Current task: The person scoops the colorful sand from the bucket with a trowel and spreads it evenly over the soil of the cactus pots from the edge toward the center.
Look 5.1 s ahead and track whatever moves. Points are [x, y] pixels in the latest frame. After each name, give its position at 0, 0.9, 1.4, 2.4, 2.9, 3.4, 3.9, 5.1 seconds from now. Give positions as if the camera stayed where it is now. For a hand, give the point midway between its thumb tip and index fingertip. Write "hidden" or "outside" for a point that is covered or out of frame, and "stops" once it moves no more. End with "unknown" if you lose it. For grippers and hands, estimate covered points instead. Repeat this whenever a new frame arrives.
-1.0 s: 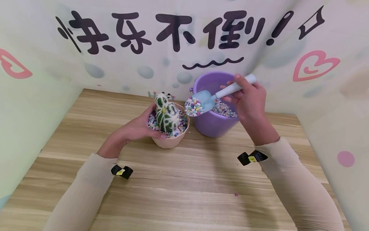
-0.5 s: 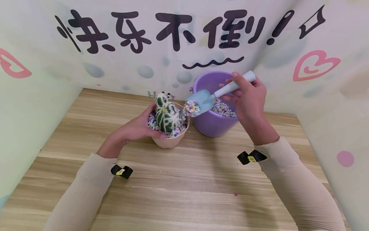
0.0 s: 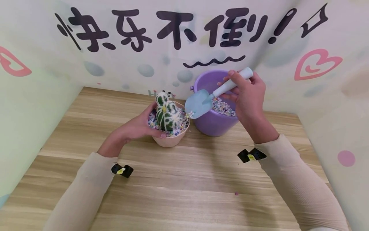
light blue trowel: [213, 95] [212, 90] [218, 80] [234, 75] [229, 83] [230, 90] stops
peach pot with cactus: [170, 124] [170, 124] [170, 121] [173, 115] [173, 115] [173, 114] [173, 114] [171, 108]
left hand: [162, 116] [164, 116] [166, 116] [164, 108] [164, 108] [164, 108] [164, 108] [164, 104]
right hand: [230, 72] [227, 66] [236, 53] [248, 46] [239, 56] [239, 65] [240, 69] [241, 74]

